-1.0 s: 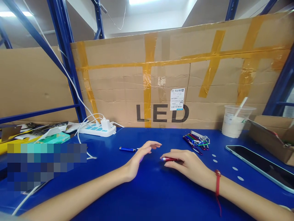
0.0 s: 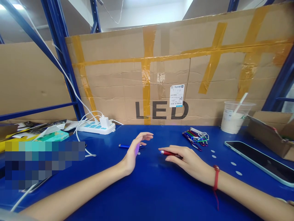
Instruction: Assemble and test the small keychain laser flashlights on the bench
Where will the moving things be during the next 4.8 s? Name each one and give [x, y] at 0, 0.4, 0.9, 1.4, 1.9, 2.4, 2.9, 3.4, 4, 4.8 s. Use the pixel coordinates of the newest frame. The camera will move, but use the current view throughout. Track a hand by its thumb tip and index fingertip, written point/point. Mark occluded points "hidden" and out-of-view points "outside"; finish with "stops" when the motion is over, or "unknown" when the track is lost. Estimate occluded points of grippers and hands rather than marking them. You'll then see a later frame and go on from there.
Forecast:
left hand: [141, 135]/[153, 136] [142, 136]/[154, 138] [143, 137]/[154, 138] [143, 137]/[156, 140] [144, 137]/[155, 139] [145, 138]/[156, 140] [145, 139]/[156, 141] [146, 139]/[157, 141] [147, 141]/[158, 143] [146, 140]/[158, 143]
right hand: [164, 156]/[158, 151] [163, 157]/[157, 153] [165, 154]/[157, 145] [164, 156]/[157, 151] [164, 158]/[158, 154] [164, 157]/[159, 156] [163, 158]/[159, 159] [164, 158]/[157, 154] [162, 161]/[159, 159] [164, 158]/[157, 154]

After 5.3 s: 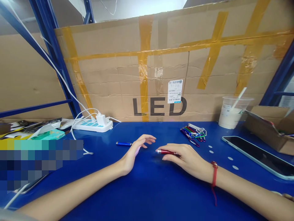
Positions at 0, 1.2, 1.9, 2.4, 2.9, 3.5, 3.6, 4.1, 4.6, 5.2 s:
red keychain flashlight: [167, 152] [180, 134] stops
blue keychain flashlight: [124, 144] [129, 142] [149, 149] [148, 149] [156, 148] [160, 160] [160, 161] [159, 162] [152, 161] [160, 159]
left hand: [144, 137]/[155, 140] [131, 143]/[128, 139] [147, 148]/[154, 148] [148, 150]/[148, 150] [154, 150]/[156, 147] [160, 164]/[162, 161] [160, 165]/[162, 160] [161, 167]/[160, 160] [162, 166]/[151, 160] [159, 159]/[159, 154]
right hand: [161, 156]/[156, 153] [187, 138]/[181, 139] [168, 150]/[161, 148] [168, 151]/[161, 149] [163, 147]/[161, 147] [168, 153]/[161, 145] [168, 152]/[161, 145] [165, 150]/[160, 145] [158, 162]/[155, 160] [157, 164]/[158, 163]

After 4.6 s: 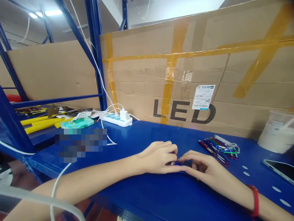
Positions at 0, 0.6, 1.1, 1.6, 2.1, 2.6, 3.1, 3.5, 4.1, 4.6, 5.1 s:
blue keychain flashlight: [175, 164] [184, 164] [187, 156] [186, 154] [184, 154] [184, 157] [190, 156] [193, 156] [193, 156] [192, 155] [190, 156]
left hand: [186, 171]/[172, 163] [184, 164]/[182, 159] [184, 159]/[183, 152] [181, 156]/[181, 151] [181, 157]/[178, 153] [183, 160]/[180, 155] [168, 134]/[174, 137] [168, 134]/[173, 136] [168, 134]/[175, 139] [169, 135]/[175, 141] [170, 135]/[176, 142]
right hand: [181, 166]/[176, 164] [180, 168]/[180, 168] [185, 160]/[183, 158] [185, 158]/[181, 155] [185, 155]/[178, 151] [184, 157]/[174, 159] [185, 155]/[178, 154] [186, 154]/[181, 156] [187, 157]/[180, 156] [187, 156]/[181, 155] [186, 157]/[181, 157]

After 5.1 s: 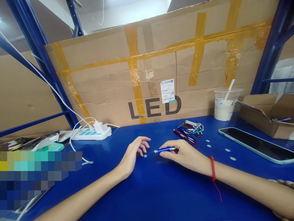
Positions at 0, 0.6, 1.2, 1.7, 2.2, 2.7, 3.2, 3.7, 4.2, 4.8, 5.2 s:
left hand: [142, 136]/[151, 141] [143, 136]/[150, 142] [139, 136]/[153, 139] stops
right hand: [159, 153]/[157, 154] [158, 153]/[156, 153] [160, 147]/[161, 157] [159, 150]/[154, 148] [160, 149]/[156, 148] [159, 151]/[159, 153] [159, 149]/[157, 150] [158, 151]/[157, 152] [160, 149]/[155, 148] [159, 150]/[158, 150] [159, 151]/[158, 152]

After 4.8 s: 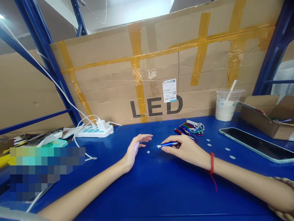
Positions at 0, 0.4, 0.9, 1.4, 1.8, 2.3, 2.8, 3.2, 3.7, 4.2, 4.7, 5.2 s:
blue keychain flashlight: [166, 145] [166, 146] [166, 147] [167, 148] [167, 149] [167, 146] [165, 146] [163, 145] [165, 141] [173, 138] [174, 137] hidden
bunch of multicolored keychain flashlights: [191, 129] [191, 129] [191, 129] [191, 129] [191, 129] [191, 129] [191, 129] [191, 129] [191, 129] [191, 129] [191, 129] [185, 133]
right hand: [161, 147]/[159, 147] [161, 148]/[159, 149] [160, 150]/[158, 150] [160, 151]/[161, 152] [160, 152]/[160, 153] [165, 145]/[162, 143] [161, 146]/[158, 148] [162, 143]/[158, 146] [164, 138]/[160, 142] [175, 137]/[179, 140] [175, 140]/[174, 138] [178, 126]/[182, 119]

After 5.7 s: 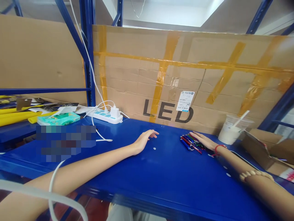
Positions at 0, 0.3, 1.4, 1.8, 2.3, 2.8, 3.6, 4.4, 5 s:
bunch of multicolored keychain flashlights: [192, 143] [187, 142] [141, 131] [141, 137] stops
left hand: [152, 129]/[159, 135] [153, 129]/[160, 135] [142, 128]/[144, 126] [141, 130]/[139, 122] [135, 129]/[134, 123] [132, 130]/[133, 126] [132, 129]/[134, 127] [136, 131]/[134, 128] [133, 132]/[137, 131]
right hand: [190, 132]/[192, 132] [181, 141]/[184, 133] [127, 140]/[127, 125] [144, 134]/[145, 129] [151, 138]/[152, 134] [150, 139]/[151, 135] [153, 137]/[154, 135] [154, 136]/[155, 133] unknown

